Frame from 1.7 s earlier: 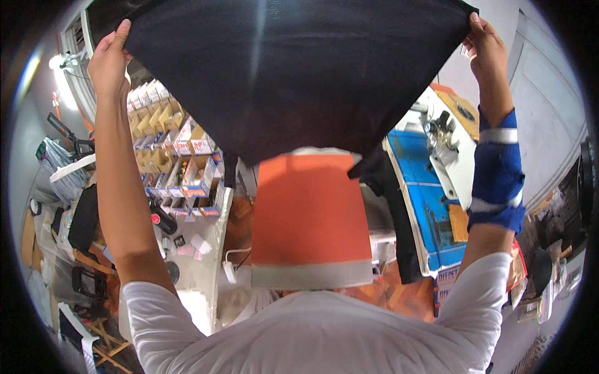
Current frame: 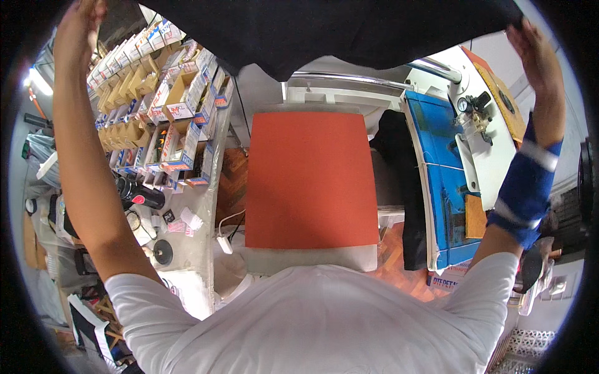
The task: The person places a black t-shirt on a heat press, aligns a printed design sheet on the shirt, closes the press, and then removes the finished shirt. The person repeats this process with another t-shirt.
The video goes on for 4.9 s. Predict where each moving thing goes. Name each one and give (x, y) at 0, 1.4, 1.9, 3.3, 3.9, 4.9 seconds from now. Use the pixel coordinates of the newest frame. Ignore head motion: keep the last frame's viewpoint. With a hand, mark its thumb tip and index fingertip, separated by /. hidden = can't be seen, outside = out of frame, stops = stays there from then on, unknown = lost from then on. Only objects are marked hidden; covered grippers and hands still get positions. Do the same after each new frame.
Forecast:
plain black t-shirt: (318, 28) (309, 192) (310, 196) (309, 194) (308, 190) (307, 181)
right hand: (522, 22)/(510, 18) (399, 240)/(392, 241) (389, 231)/(383, 234) (378, 237)/(370, 236) (381, 137)/(387, 140) (375, 140)/(372, 155)

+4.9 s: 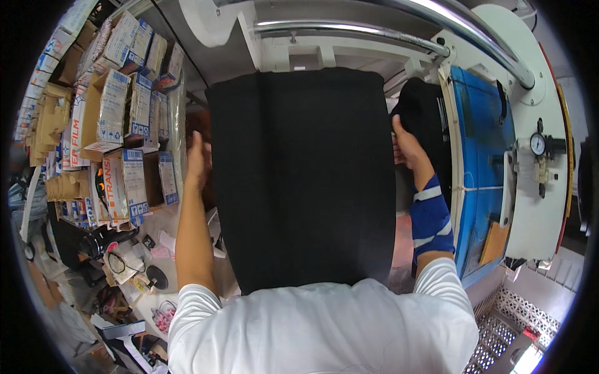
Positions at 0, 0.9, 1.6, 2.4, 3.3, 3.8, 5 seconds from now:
plain black t-shirt: (301, 178) (301, 180) (306, 177) (307, 189) (313, 204) (310, 203) (304, 199)
left hand: (194, 128)/(209, 130) (185, 118)/(189, 115) (199, 117)/(191, 114) (227, 263)/(233, 255) (213, 264)/(220, 256) (221, 263)/(227, 255) (271, 160)/(271, 144)
right hand: (392, 116)/(385, 133) (404, 103)/(414, 107) (396, 106)/(409, 110) (397, 243)/(389, 238) (402, 244)/(395, 241) (399, 242)/(394, 239) (321, 167)/(320, 153)

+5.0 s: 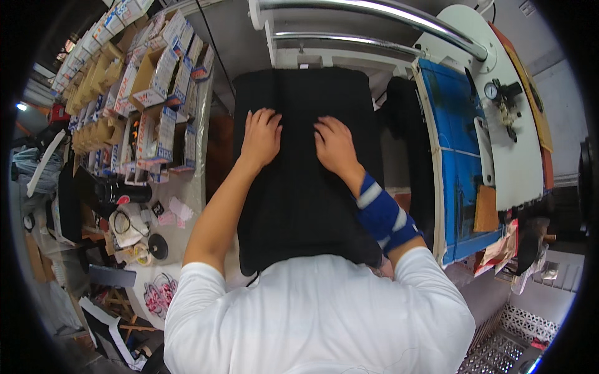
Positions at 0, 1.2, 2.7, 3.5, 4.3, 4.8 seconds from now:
small pink logo transfer: hidden hidden (167, 217) (153, 216) (350, 170) (347, 176)
left hand: (279, 131)/(280, 117) (218, 98)/(217, 99) (166, 220)/(159, 219) (150, 215)/(150, 218) (340, 162)/(337, 159) (334, 118)/(343, 108)
right hand: (318, 137)/(318, 127) (377, 99)/(379, 98) (334, 216)/(334, 199) (326, 218)/(328, 202) (364, 173)/(361, 172) (358, 177)/(359, 178)

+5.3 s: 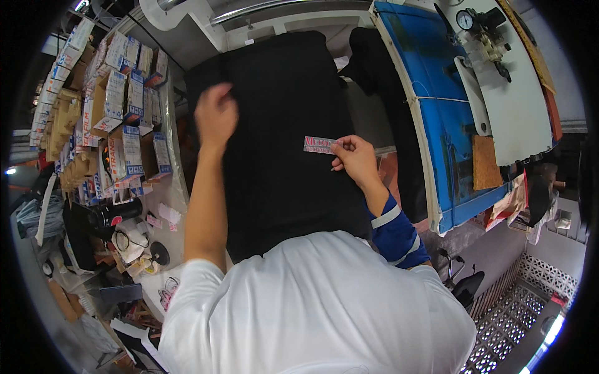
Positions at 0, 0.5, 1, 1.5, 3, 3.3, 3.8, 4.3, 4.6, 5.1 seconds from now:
small pink logo transfer: (320, 146) (299, 89) (299, 90) (293, 82) stops
left hand: (227, 104)/(229, 94) (206, 144)/(206, 132) (267, 57)/(275, 49) (285, 101)/(283, 88) stops
right hand: (332, 144)/(334, 144) (310, 85)/(317, 79) (306, 105)/(312, 88) (306, 95)/(313, 77) (304, 97)/(312, 81) (336, 66)/(329, 76) (350, 61)/(347, 62) (303, 101)/(309, 80) (303, 100)/(310, 80) unknown

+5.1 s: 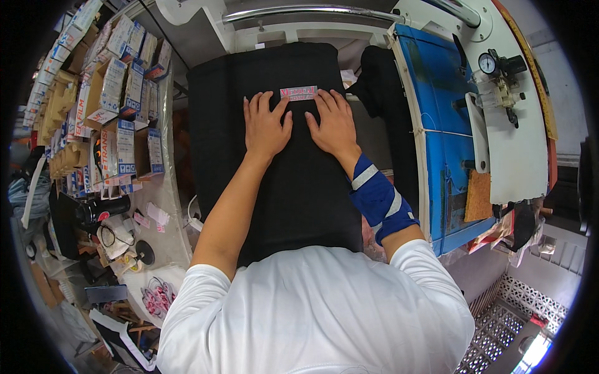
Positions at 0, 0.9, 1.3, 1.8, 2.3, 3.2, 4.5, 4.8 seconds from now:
blue and white heat press head: (471, 129) (471, 129) (468, 129) (467, 127) (467, 126) (446, 145) (271, 160) (271, 160)
black printed t-shirt: (395, 122) (395, 122) (395, 122) (395, 122) (395, 122) hidden (418, 130) (414, 135)
left hand: (288, 113)/(286, 97) (279, 112)/(275, 99) (277, 105)/(275, 92) (277, 104)/(276, 92) (276, 105)/(277, 93) (277, 103)/(277, 92) (378, 268)/(377, 254) (384, 223)/(381, 215)

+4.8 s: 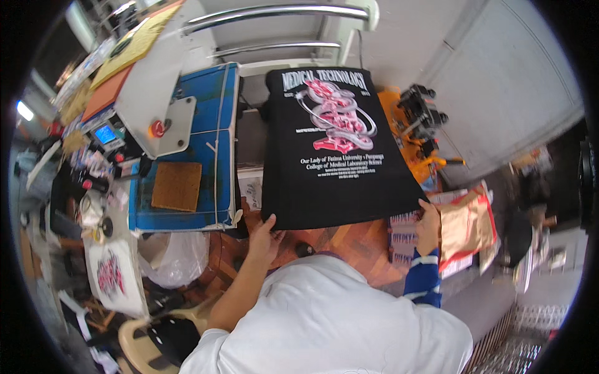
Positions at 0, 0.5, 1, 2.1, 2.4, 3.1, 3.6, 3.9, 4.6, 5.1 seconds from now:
black printed t-shirt: (335, 145) (339, 184) hidden outside outside outside outside outside outside hidden
large translucent transfer film: hidden outside outside outside outside outside outside (130, 344) (198, 271) (153, 229)
left hand: (271, 210)/(277, 208) (216, 315)/(216, 305) unknown
right hand: (422, 195)/(422, 196) outside unknown

